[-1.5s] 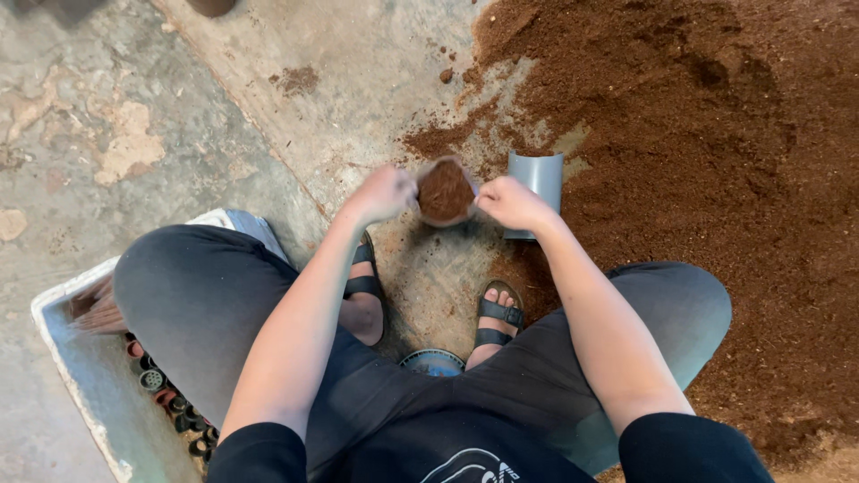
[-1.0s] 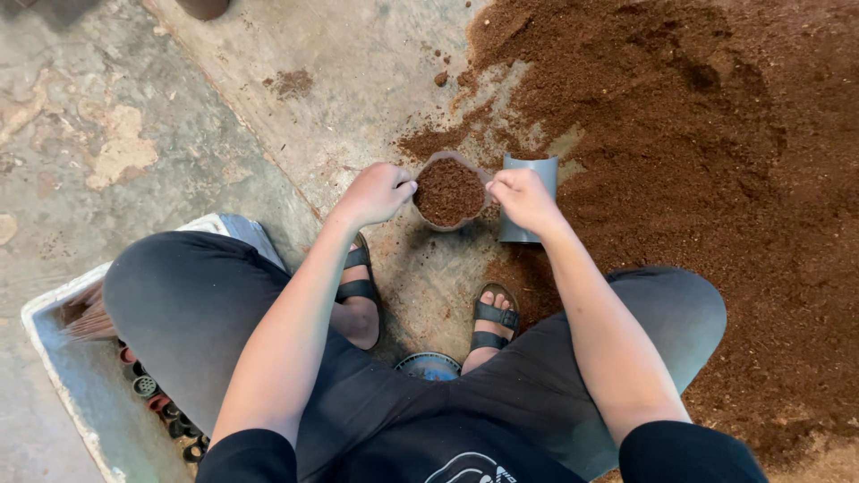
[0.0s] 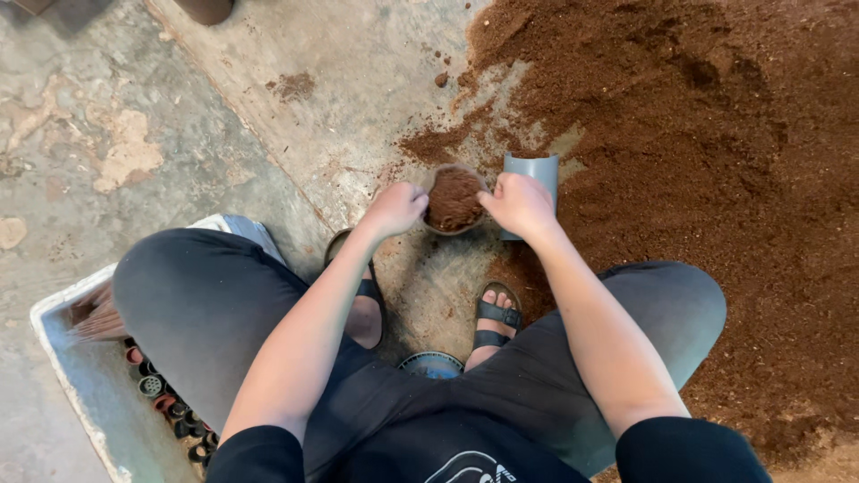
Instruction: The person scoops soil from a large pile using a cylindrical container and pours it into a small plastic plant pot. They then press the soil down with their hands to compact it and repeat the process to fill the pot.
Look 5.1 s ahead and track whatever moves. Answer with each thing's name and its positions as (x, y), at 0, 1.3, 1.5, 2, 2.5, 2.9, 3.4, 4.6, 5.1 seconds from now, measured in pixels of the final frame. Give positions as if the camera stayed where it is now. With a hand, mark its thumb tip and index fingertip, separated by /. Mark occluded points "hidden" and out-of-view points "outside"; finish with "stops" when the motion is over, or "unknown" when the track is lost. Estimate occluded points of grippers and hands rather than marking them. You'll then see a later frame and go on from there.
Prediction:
left hand: (428, 206)/(423, 217) (457, 250)/(457, 168) (466, 234)/(459, 169) (495, 222)/(475, 179) (485, 202)/(479, 183) (475, 181)/(470, 169) (484, 157)/(482, 150) (434, 178)/(428, 190) (405, 205)/(423, 175)
right hand: (481, 202)/(499, 211) (443, 251)/(459, 164) (434, 244)/(456, 164) (426, 228)/(457, 151) (439, 200)/(433, 163) (449, 193)/(432, 184) (449, 184)/(431, 170) (494, 191)/(488, 199) (481, 258)/(488, 172)

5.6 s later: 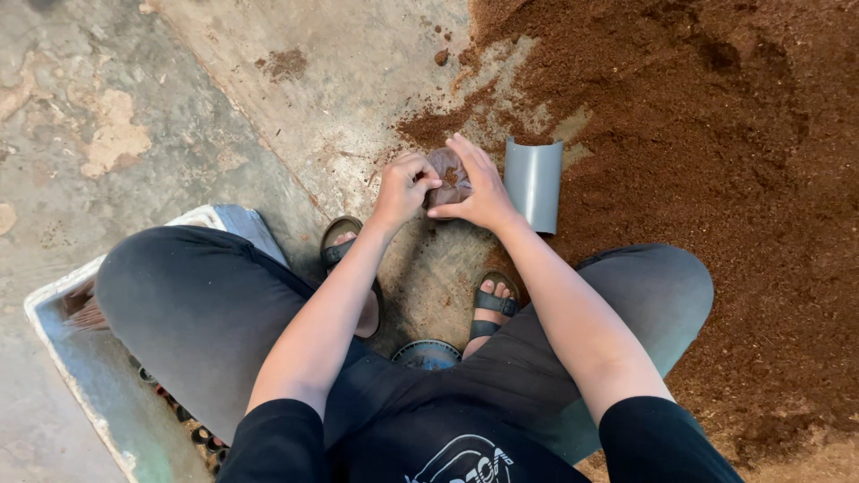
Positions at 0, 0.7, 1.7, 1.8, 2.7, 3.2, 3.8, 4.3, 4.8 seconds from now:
small soil-filled plastic bag pot: (447, 181) (431, 189) hidden hidden (455, 185) (454, 186) (442, 201) (445, 176) (448, 177)
left hand: (443, 181)/(435, 181) (440, 182)/(427, 164) (456, 167)/(459, 165) (457, 165)/(461, 163) (449, 143)/(445, 161) (429, 178)/(426, 189) (417, 188)/(413, 195) (410, 168)/(406, 182) (399, 136)/(415, 140)
right hand: (428, 219)/(446, 141) (440, 193)/(426, 159) (436, 185)/(445, 164) (436, 190)/(442, 171) (474, 155)/(464, 159) (480, 177)/(485, 191) (472, 201)/(476, 213) (481, 178)/(490, 197) (497, 148)/(476, 148)

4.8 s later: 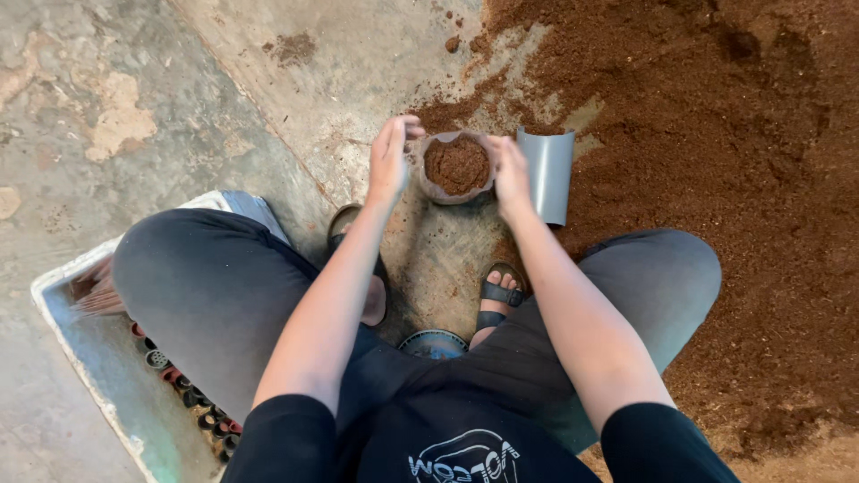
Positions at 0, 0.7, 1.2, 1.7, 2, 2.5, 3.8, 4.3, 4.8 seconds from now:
left hand: (408, 124)/(424, 128) (439, 137)/(441, 146) (408, 139)/(429, 109) (454, 163)/(443, 161) (456, 154)/(447, 154) (459, 149)/(452, 150) (431, 129)/(457, 134) (469, 220)/(453, 128) (485, 167)/(467, 158)
right hand: (507, 137)/(486, 137) (480, 142)/(470, 143) (508, 123)/(501, 122) (434, 212)/(464, 118) (427, 199)/(456, 113) (439, 154)/(436, 143) (432, 169)/(446, 170) (484, 190)/(505, 102) (438, 207)/(457, 123)

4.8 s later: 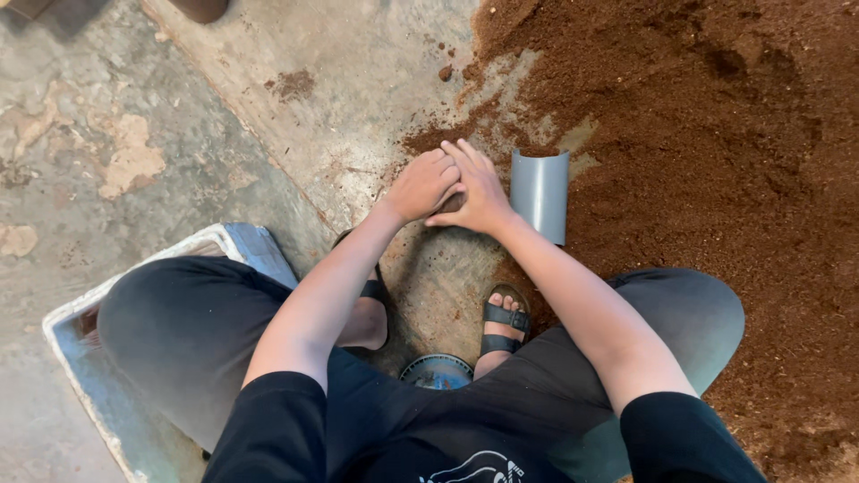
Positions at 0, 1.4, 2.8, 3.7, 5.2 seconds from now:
left hand: (470, 189)/(453, 181) (478, 216)/(512, 160) (447, 194)/(438, 192) (446, 196)/(427, 152) (468, 214)/(477, 145)
right hand: (425, 229)/(441, 148) (414, 181)/(423, 163) (427, 222)/(432, 155) (442, 164)/(431, 152) (451, 155)/(445, 165)

